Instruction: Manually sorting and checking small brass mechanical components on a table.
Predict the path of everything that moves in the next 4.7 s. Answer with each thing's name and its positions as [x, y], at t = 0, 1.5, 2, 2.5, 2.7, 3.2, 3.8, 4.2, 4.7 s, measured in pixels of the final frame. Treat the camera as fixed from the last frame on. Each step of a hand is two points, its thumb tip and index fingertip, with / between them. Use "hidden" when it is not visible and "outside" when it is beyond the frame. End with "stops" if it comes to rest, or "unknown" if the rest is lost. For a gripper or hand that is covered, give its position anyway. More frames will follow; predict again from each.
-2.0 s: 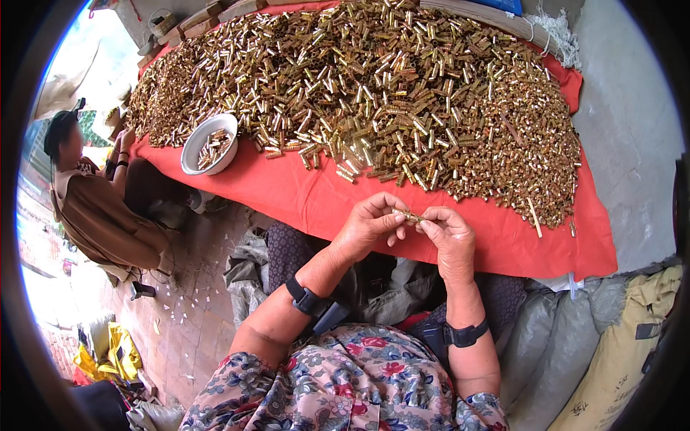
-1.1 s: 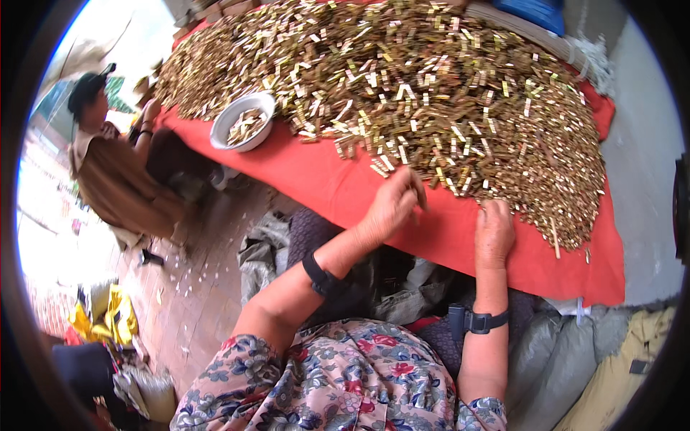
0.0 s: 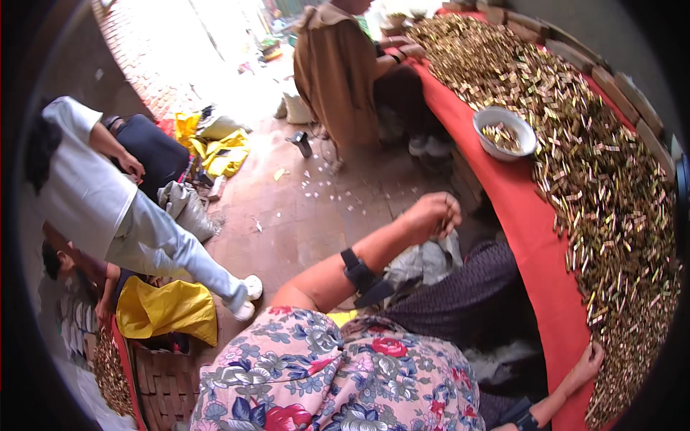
brass sleeve: [444, 223] [492, 207] [535, 248] [565, 281] [569, 312] [571, 326] [577, 328] [575, 329] hidden
small brass cone nut: hidden hidden [583, 351] [581, 343] [574, 334] [571, 334] hidden hidden hidden
left hand: [451, 215]/[457, 212] [504, 196]/[511, 197] [565, 254]/[571, 253] [571, 279]/[576, 275] [573, 301]/[575, 301] [572, 313]/[574, 313] [577, 320]/[578, 316] [574, 319]/[576, 315] [563, 343]/[566, 338]
right hand: [592, 347]/[595, 344] [592, 359]/[593, 356] [581, 353]/[583, 353] [578, 349]/[583, 346] [571, 340]/[578, 338] [570, 339]/[575, 336] [573, 341]/[579, 342] [570, 342]/[577, 342] [566, 348]/[573, 345]

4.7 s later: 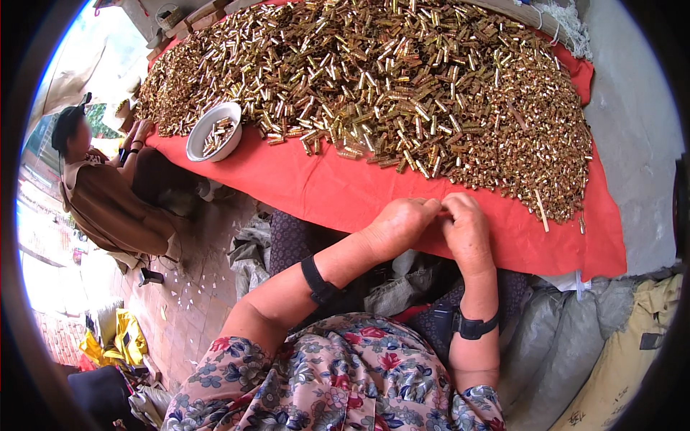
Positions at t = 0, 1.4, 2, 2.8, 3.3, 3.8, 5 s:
brass sleeve: hidden [405, 169] [386, 183] [382, 202] [400, 200] [410, 181] [421, 211]
left hand: [431, 220]/[428, 214] [404, 174]/[402, 167] [387, 180]/[391, 174] [380, 194]/[381, 190] [394, 193]/[396, 189] [406, 175]/[407, 176] [412, 202]/[414, 201]
right hand: [443, 217]/[445, 209] [400, 285]/[397, 280] [439, 280]/[449, 274] [400, 285]/[406, 279] [460, 203]/[466, 192] [462, 202]/[465, 201] [429, 220]/[431, 213]

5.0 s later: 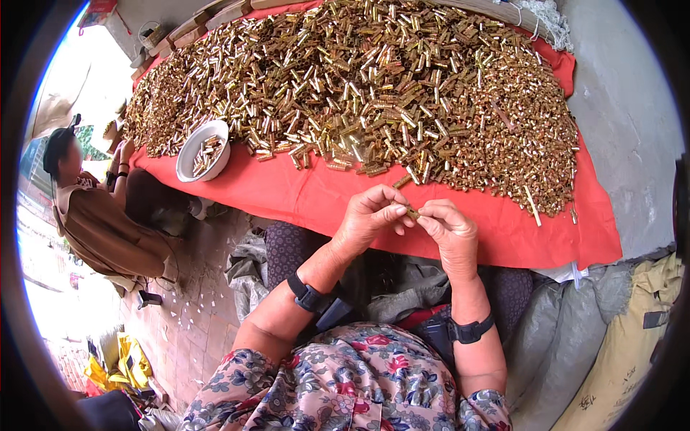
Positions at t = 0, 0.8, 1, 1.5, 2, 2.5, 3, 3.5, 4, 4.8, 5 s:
brass sleeve: [402, 182] [405, 182] [405, 182] [410, 212] [409, 217] [404, 232] hidden hidden hidden hidden hidden
small brass cone nut: hidden hidden [448, 194] [424, 212] [424, 216] [417, 233] hidden hidden hidden hidden hidden
brass sleeve: hidden hidden hidden hidden hidden hidden hidden [409, 181] [405, 205] hidden hidden
left hand: [402, 205]/[404, 204] [397, 178]/[398, 173] [402, 185]/[401, 179] [406, 215]/[407, 210] [407, 222]/[403, 218] [405, 242]/[405, 231] [406, 181]/[413, 173] [403, 184]/[407, 174] [402, 209]/[403, 202] [414, 222]/[421, 213] [414, 221]/[421, 214]
right hand: [420, 222]/[422, 214] [469, 190]/[470, 187] [454, 199]/[455, 196] [428, 215]/[429, 210] [430, 218]/[430, 212] [422, 240]/[424, 239] [455, 190]/[458, 180] [457, 189]/[457, 185] [430, 206]/[432, 197] [430, 222]/[431, 217] [452, 193]/[455, 179]

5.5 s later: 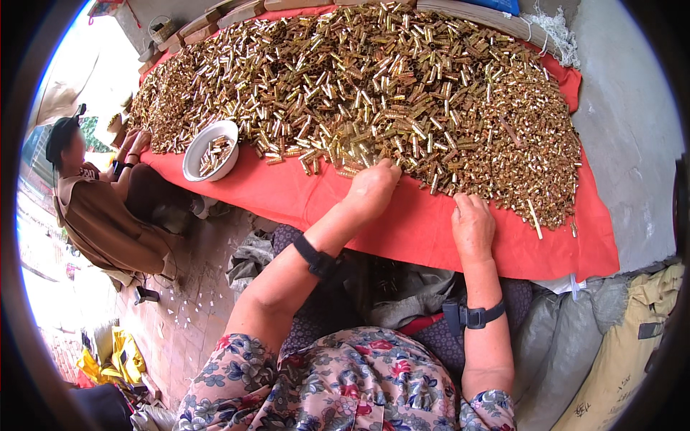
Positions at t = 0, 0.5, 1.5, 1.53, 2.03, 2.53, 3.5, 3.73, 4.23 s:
brass sleeve: hidden hidden hidden hidden [439, 170] [424, 218] hidden hidden hidden
left hand: [389, 183]/[391, 180] [405, 209]/[408, 205] [413, 209]/[420, 208] [413, 203]/[420, 201] [434, 191]/[432, 181] [416, 207]/[415, 206] [430, 262]/[431, 251] [395, 210]/[393, 203] [403, 195]/[402, 186]
right hand: [459, 210]/[460, 203] [429, 225]/[431, 219] [476, 211]/[483, 198] [476, 210]/[482, 197] [478, 204]/[480, 200] [435, 226]/[437, 218] [460, 207]/[464, 197] [460, 202]/[464, 199] [443, 212]/[444, 207]

